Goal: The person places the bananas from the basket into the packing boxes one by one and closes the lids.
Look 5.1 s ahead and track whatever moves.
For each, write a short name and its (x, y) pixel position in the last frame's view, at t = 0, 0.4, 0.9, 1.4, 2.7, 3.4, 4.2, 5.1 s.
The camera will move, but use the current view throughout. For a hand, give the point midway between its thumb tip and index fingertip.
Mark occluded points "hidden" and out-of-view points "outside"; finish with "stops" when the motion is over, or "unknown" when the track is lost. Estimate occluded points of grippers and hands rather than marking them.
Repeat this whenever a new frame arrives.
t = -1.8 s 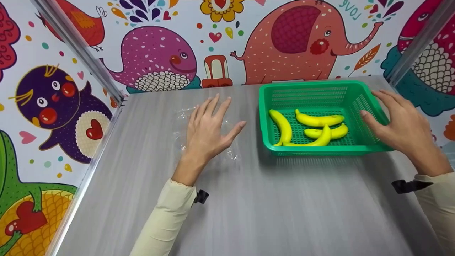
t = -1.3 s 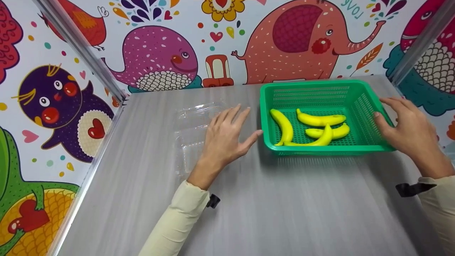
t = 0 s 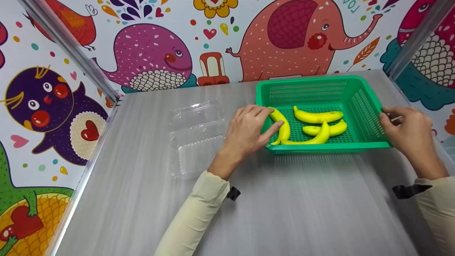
yellow banana: (316, 140) (316, 140) (316, 140) (316, 140) (312, 139) (313, 137) (314, 127) (289, 123)
left hand: (278, 121) (294, 121) (300, 134) (298, 143) (306, 143) (307, 142) (304, 133) (280, 131)

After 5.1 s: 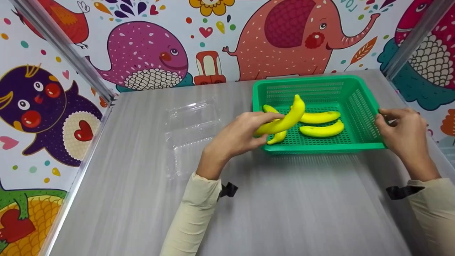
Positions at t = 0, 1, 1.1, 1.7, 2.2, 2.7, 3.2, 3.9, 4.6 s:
yellow banana: (286, 124) (233, 137) (227, 140) (210, 147) (207, 153) (205, 153) stops
left hand: (276, 132) (230, 144) (223, 147) (206, 153) (200, 159) (199, 159) (205, 151) (230, 135) (267, 125)

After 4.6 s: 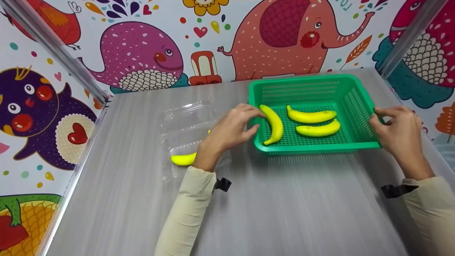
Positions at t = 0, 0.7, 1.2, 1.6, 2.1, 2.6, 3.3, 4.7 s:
yellow banana: (276, 124) (276, 124) (276, 124) (276, 124) (277, 125) (276, 124) (283, 127) (287, 115)
left hand: (263, 126) (281, 127) (291, 126) (290, 119) (286, 123) (285, 127) (289, 126) (292, 117)

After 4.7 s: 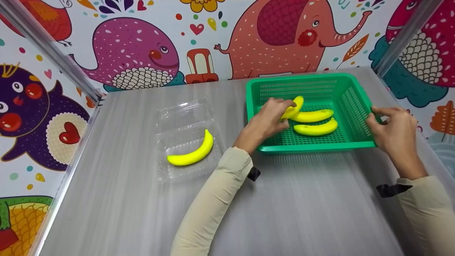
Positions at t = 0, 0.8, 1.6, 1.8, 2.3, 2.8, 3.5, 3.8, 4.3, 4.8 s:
yellow banana: (286, 114) (291, 108) (268, 118) (261, 123) (240, 135) (215, 146) (202, 157) (200, 158) (197, 162) (200, 169)
left hand: (290, 116) (290, 114) (266, 125) (260, 130) (239, 141) (214, 151) (200, 163) (199, 165) (195, 168) (200, 164)

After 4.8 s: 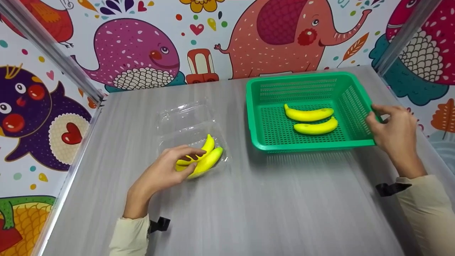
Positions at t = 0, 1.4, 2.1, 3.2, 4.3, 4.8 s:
left hand: (201, 163) (272, 136) (287, 128) (307, 128) (316, 128) (310, 128)

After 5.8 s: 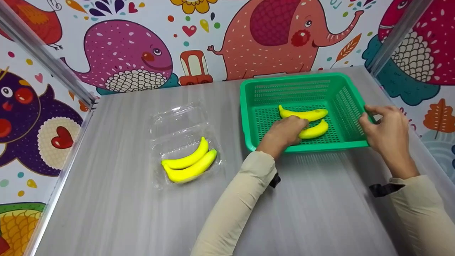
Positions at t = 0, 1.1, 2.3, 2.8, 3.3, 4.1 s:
yellow banana: (309, 133) (309, 125) (288, 115) (262, 125) (228, 137) (196, 151)
left hand: (303, 137) (305, 129) (280, 120) (253, 132) (221, 146) (187, 159)

